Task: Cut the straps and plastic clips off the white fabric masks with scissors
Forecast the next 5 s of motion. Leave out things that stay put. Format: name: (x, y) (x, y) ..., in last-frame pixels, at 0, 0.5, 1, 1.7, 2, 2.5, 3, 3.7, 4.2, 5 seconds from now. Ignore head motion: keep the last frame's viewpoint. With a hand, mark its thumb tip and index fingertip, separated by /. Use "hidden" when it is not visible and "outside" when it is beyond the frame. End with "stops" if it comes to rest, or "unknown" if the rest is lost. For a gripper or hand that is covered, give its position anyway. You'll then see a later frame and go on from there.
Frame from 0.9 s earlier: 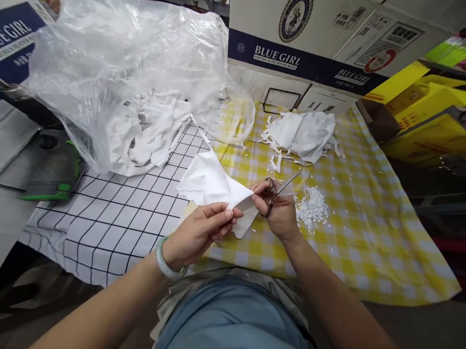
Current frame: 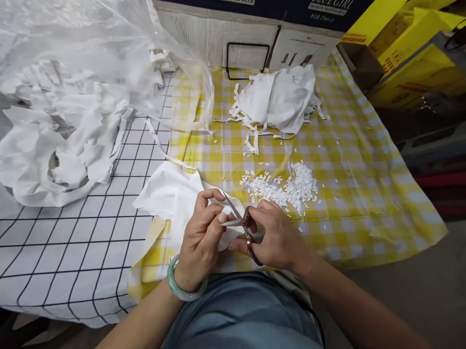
copper-handled scissors: (243, 224) (243, 224) (245, 223) (288, 203) (246, 183) (198, 175) (226, 185) (235, 206) (238, 215) (240, 216)
white fabric mask: (178, 199) (180, 198) (178, 196) (207, 211) (206, 217) (204, 222) (206, 218) (196, 220) (191, 214) (191, 210)
left hand: (225, 213)/(236, 224) (227, 216)/(235, 234) (231, 215)/(238, 231) (217, 209)/(212, 218) (194, 160)/(200, 160) (161, 210)/(177, 219) (181, 230)/(198, 242) (211, 201)/(218, 217) (218, 209)/(225, 225) (224, 208)/(232, 223)
right hand: (229, 244)/(252, 234) (230, 242)/(252, 235) (231, 239)/(255, 237) (265, 207)/(275, 205) (228, 192)/(239, 189) (183, 187)/(180, 181) (194, 198)/(197, 193) (219, 228)/(240, 217) (223, 238)/(249, 228) (225, 236)/(252, 229)

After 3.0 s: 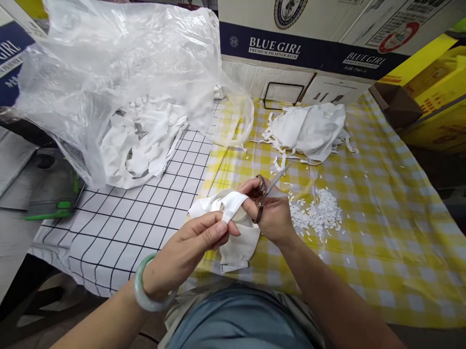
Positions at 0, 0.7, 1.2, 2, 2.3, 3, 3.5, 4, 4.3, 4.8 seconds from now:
copper-handled scissors: (265, 194) (264, 215) (265, 224) (266, 225) (285, 231) (281, 168) (273, 152) (234, 161) (259, 192) (261, 186)
white fabric mask: (232, 223) (222, 222) (220, 216) (221, 213) (227, 212) (244, 193) (309, 128) stops
white fabric mask: hidden hidden hidden hidden hidden hidden hidden (142, 112) (207, 199) (221, 208)
left hand: (229, 221)/(238, 235) (248, 206)/(251, 221) (253, 213)/(257, 228) (258, 214)/(263, 227) (284, 217)/(287, 233) (249, 172)/(252, 175) (286, 147)/(286, 137) (158, 121)/(165, 128) (217, 246)/(223, 241) (225, 187)/(225, 191)
right hand: (238, 199)/(242, 196) (248, 232)/(266, 227) (251, 241)/(275, 237) (252, 240)/(276, 240) (273, 235)/(296, 248) (269, 177)/(269, 169) (275, 159)/(272, 158) (221, 168)/(233, 166) (243, 201)/(253, 193) (248, 193)/(256, 186)

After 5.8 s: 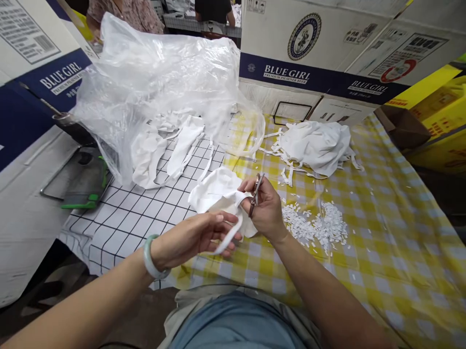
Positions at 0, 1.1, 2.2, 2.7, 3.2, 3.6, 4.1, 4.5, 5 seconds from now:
copper-handled scissors: (256, 192) (265, 221) (271, 236) (280, 238) (325, 241) (283, 224) (235, 205) (222, 210) (256, 211)
white fabric mask: (221, 197) (232, 191) (245, 193) (248, 195) (254, 198) (242, 221) (248, 221) (245, 219) (240, 224)
left hand: (226, 214)/(236, 218) (245, 210)/(255, 222) (262, 224)/(271, 238) (270, 225)/(275, 238) (293, 233)/(293, 250) (210, 187)/(218, 186) (211, 190)/(213, 193) (192, 210)/(193, 216) (225, 220)/(226, 224)
right hand: (242, 199)/(248, 192) (245, 235)/(256, 223) (256, 248)/(281, 248) (267, 244)/(290, 253) (303, 238)/(308, 240) (266, 227)/(274, 218) (224, 209)/(228, 201) (212, 214)/(214, 210) (248, 212)/(245, 208)

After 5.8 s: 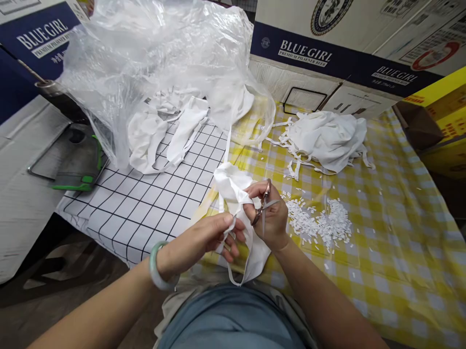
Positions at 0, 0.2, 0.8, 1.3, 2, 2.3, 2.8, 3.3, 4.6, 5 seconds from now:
copper-handled scissors: (263, 206) (275, 207) (273, 205) (240, 214) (257, 232) (257, 233) (257, 234) (265, 234) (394, 90) hidden
white fabric mask: (242, 208) (244, 208) (244, 205) (253, 208) (250, 210) (249, 210) (250, 210) (254, 210) (226, 135) (448, 103)
left hand: (234, 219)/(244, 233) (243, 214)/(246, 226) (245, 215)/(248, 220) (227, 211)/(237, 220) (243, 217)/(244, 234) (243, 220)/(245, 237) (246, 223)/(251, 238) (257, 222)/(261, 235) unknown
right hand: (247, 203)/(250, 200) (254, 200)/(259, 199) (252, 199)/(257, 198) (220, 221)/(225, 214) (239, 248)/(262, 244) (241, 249)/(263, 245) (242, 248)/(264, 245) (252, 240)/(273, 247) (328, 122)/(335, 122) unknown

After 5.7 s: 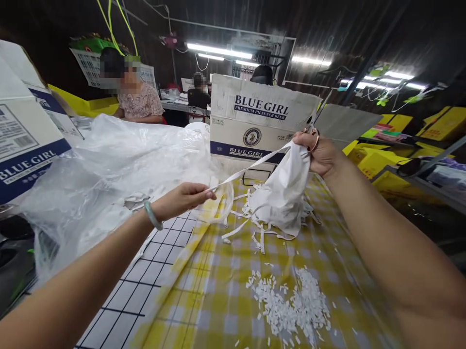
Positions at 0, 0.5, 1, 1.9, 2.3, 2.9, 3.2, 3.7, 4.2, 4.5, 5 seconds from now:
copper-handled scissors: (312, 127) (302, 159) (248, 206) (243, 209) (243, 208) (248, 209) (252, 207) (249, 210) (266, 180) (255, 214) (226, 340)
white fabric mask: (284, 189) (280, 201) (281, 206) stops
white fabric mask: (207, 188) (207, 188) (207, 188) (207, 188) (207, 188) (207, 188) (207, 188) (207, 188) (209, 185) (196, 192) (172, 302)
left hand: (215, 193)/(217, 203) (232, 205)/(227, 211) (235, 210)/(232, 217) (235, 224)/(233, 226) (234, 216)/(231, 221) (238, 215)/(232, 220) (239, 216)/(232, 220) (238, 219)/(232, 221) (217, 189)/(216, 187) (196, 192)/(195, 190) outside/(203, 306)
right hand: (291, 142)/(301, 143) (293, 166)/(299, 164) (234, 213)/(237, 213) (238, 217)/(240, 221) (234, 214)/(238, 218) (235, 213)/(237, 214) (237, 212)/(238, 213) (234, 215)/(236, 216) (260, 185)/(267, 188) (242, 224)/(252, 226) outside/(209, 348)

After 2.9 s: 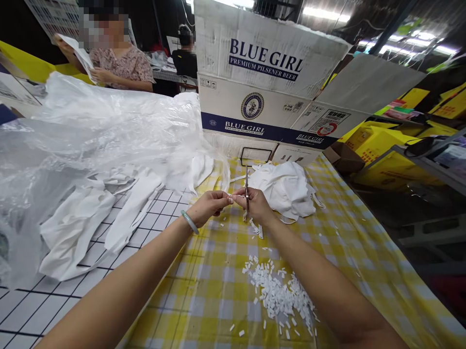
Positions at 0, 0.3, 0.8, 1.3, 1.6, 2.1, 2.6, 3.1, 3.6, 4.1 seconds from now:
copper-handled scissors: (247, 192) (251, 190) (247, 193) (268, 159) (254, 198) (219, 339) (265, 297) (149, 299) (175, 310) (188, 317)
white fabric mask: (202, 170) (202, 170) (202, 170) (202, 165) (185, 172) (152, 304) (158, 304) (140, 342) outside (131, 343)
left hand: (235, 199)/(227, 205) (236, 200)/(228, 205) (235, 204)/(227, 206) (211, 169)/(210, 167) (184, 173)/(184, 170) outside/(191, 306) (147, 278)/(167, 260) (116, 348)/outside outside outside
right hand: (231, 196)/(233, 198) (233, 196)/(235, 196) (229, 199)/(233, 200) (261, 165)/(268, 169) (239, 209)/(251, 211) outside/(201, 343) (250, 309)/(249, 294) (142, 327)/(149, 302) (171, 332)/(172, 317) (184, 331)/(188, 319)

